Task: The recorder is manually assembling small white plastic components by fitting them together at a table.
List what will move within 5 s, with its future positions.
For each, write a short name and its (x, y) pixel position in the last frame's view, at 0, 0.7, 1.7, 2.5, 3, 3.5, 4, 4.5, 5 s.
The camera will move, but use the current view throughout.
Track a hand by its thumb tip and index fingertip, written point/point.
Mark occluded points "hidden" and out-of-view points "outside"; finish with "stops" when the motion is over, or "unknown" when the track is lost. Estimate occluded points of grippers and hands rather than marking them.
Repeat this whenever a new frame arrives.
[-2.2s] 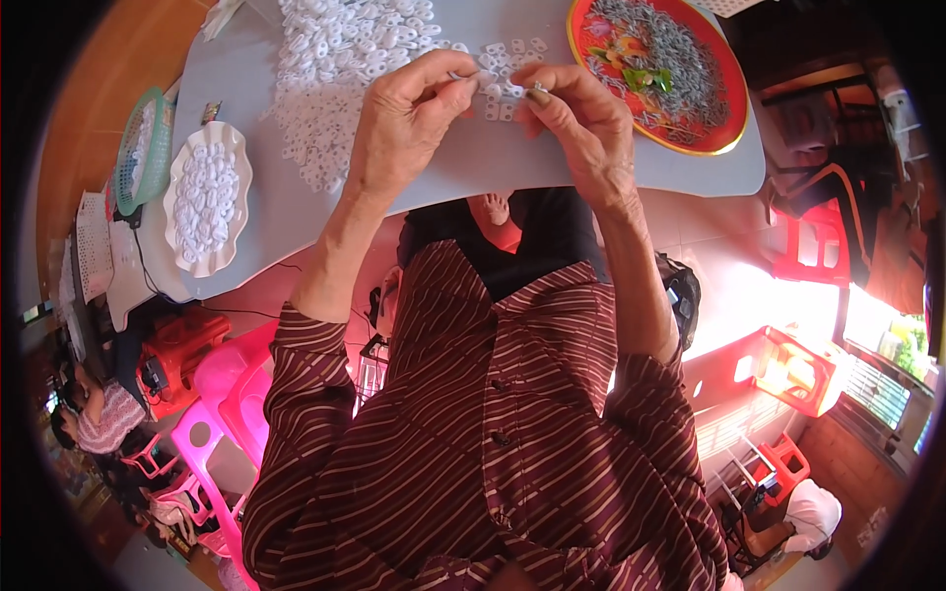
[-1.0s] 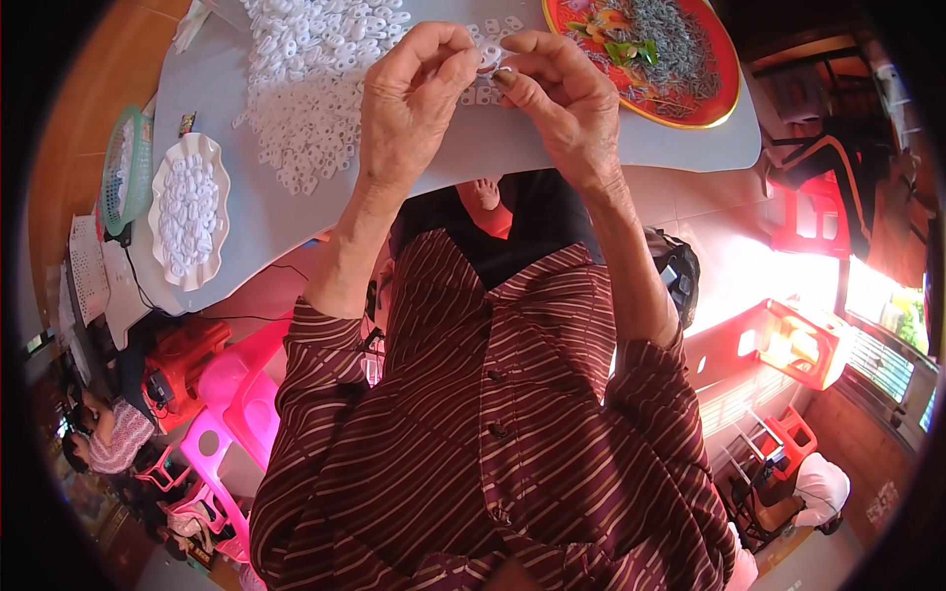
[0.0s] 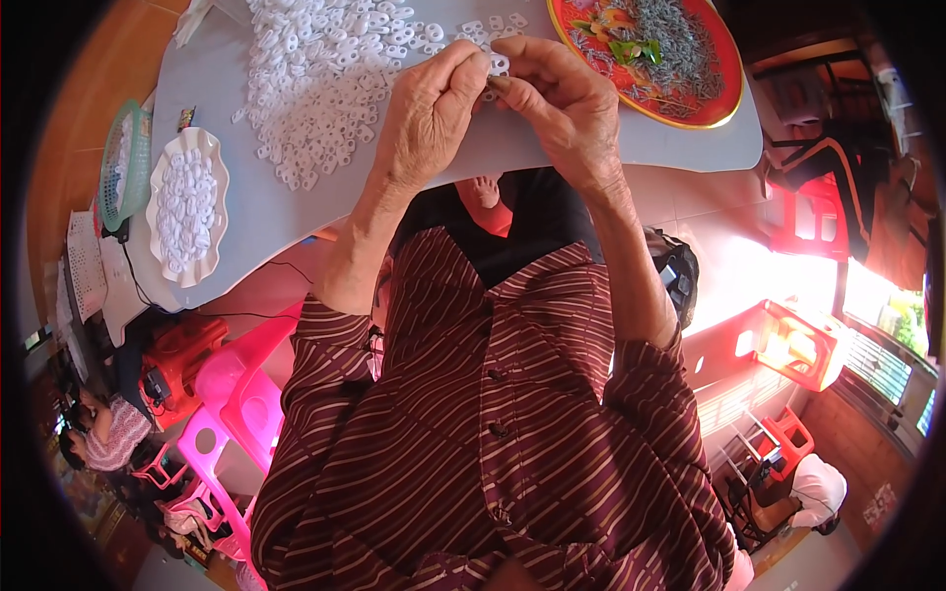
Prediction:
left hand: (485, 59)/(479, 68) (482, 69)/(479, 66) (444, 67)/(463, 101) (433, 93)/(452, 126) (443, 94)/(455, 125) (444, 80)/(448, 76) (434, 86)/(437, 93) (437, 86)/(445, 89) (426, 88)/(438, 89)
right hand: (500, 85)/(500, 49) (493, 95)/(500, 74) unknown

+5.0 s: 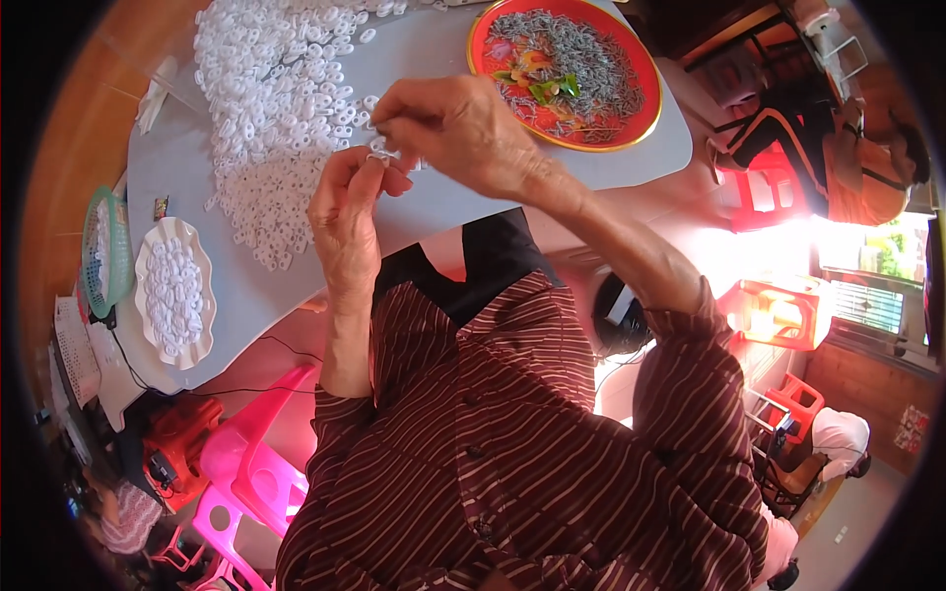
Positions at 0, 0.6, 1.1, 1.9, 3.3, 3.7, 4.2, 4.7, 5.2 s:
small white plastic clip half: (380, 154) (402, 166) (409, 172) (412, 168) (409, 164) (409, 159) (413, 159) (411, 158) (415, 136)
left hand: (370, 163)/(381, 161) (388, 166)/(399, 161) (400, 168)/(408, 174) (400, 175)/(402, 172) (405, 170)/(405, 169) (404, 171)/(402, 164) (374, 102)/(372, 89) (370, 90)/(373, 73) (381, 116)/(384, 107)
right hand: (399, 126)/(390, 121) (508, 36)/(505, 33) (445, 117)/(437, 103) (423, 152)/(414, 131) (417, 154)/(415, 158) (416, 158)/(416, 155) (423, 156)/(425, 153) (419, 156)/(423, 153) (427, 143)/(419, 126)

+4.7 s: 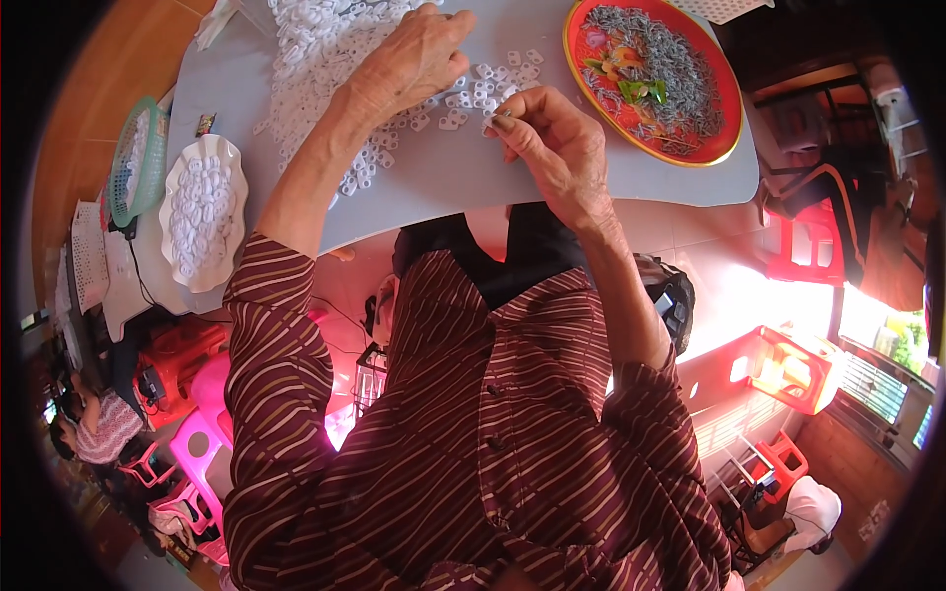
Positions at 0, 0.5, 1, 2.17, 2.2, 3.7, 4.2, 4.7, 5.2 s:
small white plastic clip half: (491, 124) (500, 103) (498, 104) (507, 107) (507, 106) (500, 116) (498, 125) stops
white oval plastic clip half: hidden (479, 78) (495, 83) (510, 96) (510, 94) (502, 102) (502, 113) (506, 115) (508, 118)
left hand: (459, 47)/(465, 31) (469, 74)/(473, 66) (480, 86)/(485, 83) (493, 100)/(498, 89) (494, 100)/(498, 88) (491, 96)/(490, 106) (486, 103)/(485, 115) (495, 103)/(488, 119) (495, 104)/(492, 121)
right hand: (500, 124)/(504, 122) (512, 113)/(506, 93) (508, 119)/(515, 82) (514, 116)/(517, 85) (513, 115)/(516, 84) (493, 132)/(506, 88) (487, 140)/(497, 102) (489, 140)/(500, 106) (487, 138)/(503, 109)

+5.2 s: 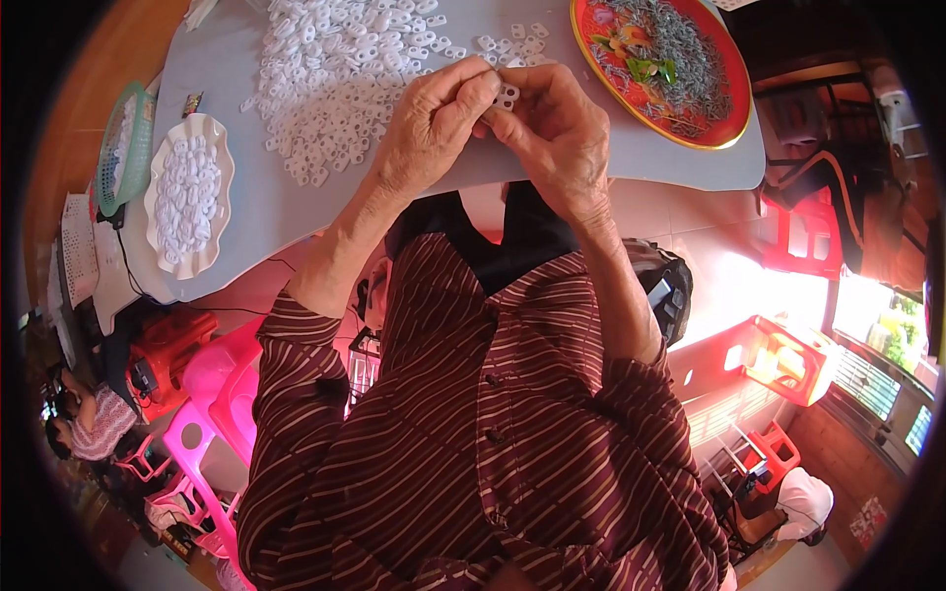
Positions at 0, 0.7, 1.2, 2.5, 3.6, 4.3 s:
small white plastic clip half: (504, 102) (507, 96) (511, 83) (508, 103) hidden hidden
left hand: (497, 76)/(492, 95) (497, 73)/(496, 89) (501, 76)/(497, 87) (489, 90)/(491, 92) (494, 113)/(494, 113) (475, 105)/(479, 109)
right hand: (487, 112)/(504, 82) (504, 106)/(509, 77) (514, 99)/(517, 64) (501, 116)/(515, 97) outside (454, 21)/(455, 11)

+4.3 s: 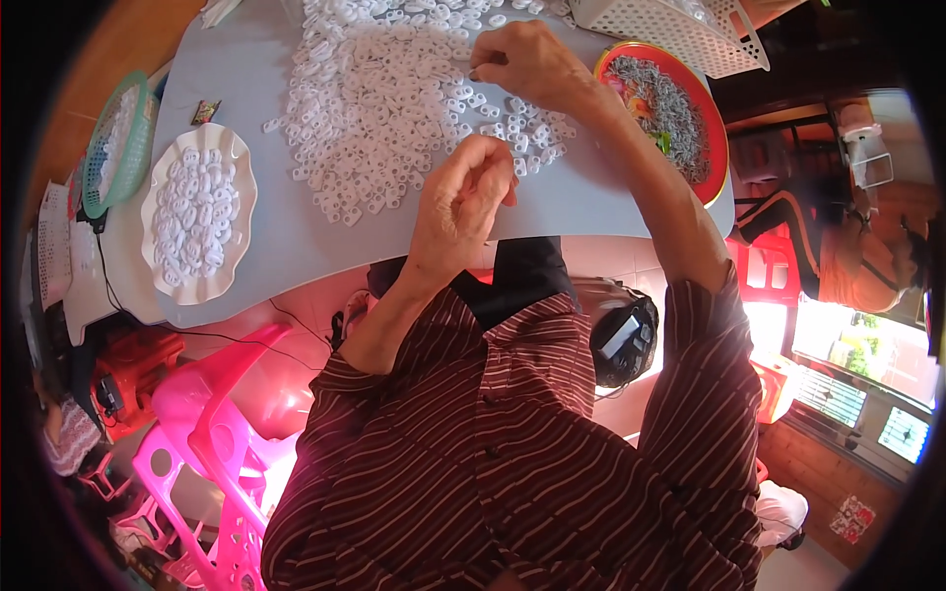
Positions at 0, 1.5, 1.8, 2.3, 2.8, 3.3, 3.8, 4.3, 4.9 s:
small white plastic clip half: hidden (505, 166) (508, 167) (504, 164) (525, 170) (527, 168) (530, 166) (537, 182) (532, 173)
right hand: (482, 73)/(481, 62) (638, 83)/(636, 73) (612, 75)/(617, 75) (604, 85)/(599, 82) (544, 155)/(538, 141) (548, 158)/(550, 135) (545, 161)/(549, 140) (547, 172)/(542, 171) (551, 163)/(543, 162)

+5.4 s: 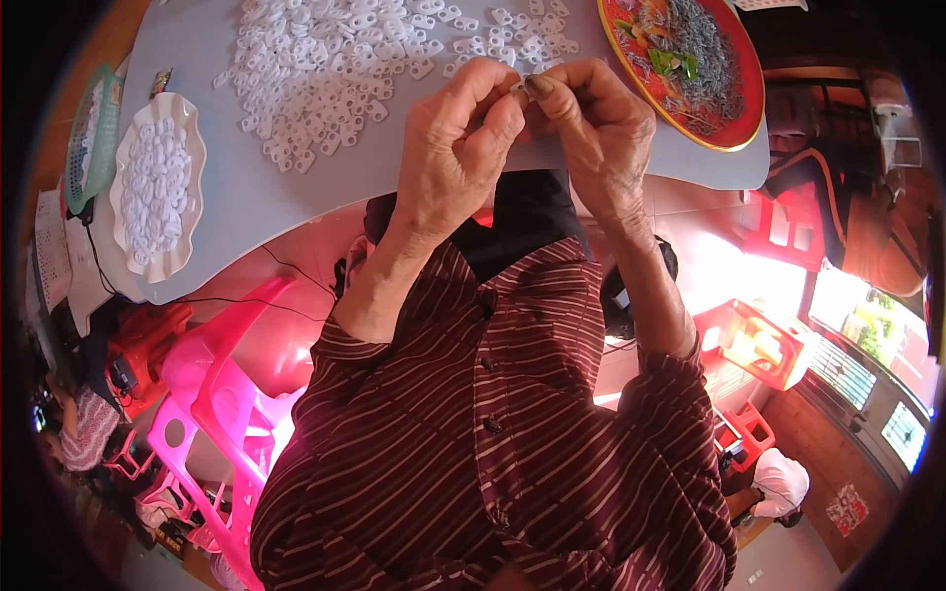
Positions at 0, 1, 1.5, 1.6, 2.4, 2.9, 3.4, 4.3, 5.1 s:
small white plastic clip half: (523, 89) (539, 83) (539, 82) (540, 82) (566, 63) (571, 67) (554, 76) (555, 70) (585, 66)
white oval plastic clip half: hidden hidden (432, 4) outside (539, 68) (547, 75) (537, 52) (520, 52) (491, 28)
left hand: (522, 97)/(518, 94) (439, 13)/outside (423, 7)/outside (438, 5)/outside (529, 74)/(534, 59) (541, 84)/(534, 73) (518, 46)/(518, 39) (512, 51)/(530, 42) (486, 34)/(501, 26)
right hand: (539, 82)/(539, 84) (548, 88)/(546, 78) (542, 90)/(539, 81) (541, 90)/(539, 80) (570, 68)/(572, 48) (572, 73)/(576, 55) (555, 80)/(558, 60) (568, 79)/(570, 57) (588, 76)/(588, 57)

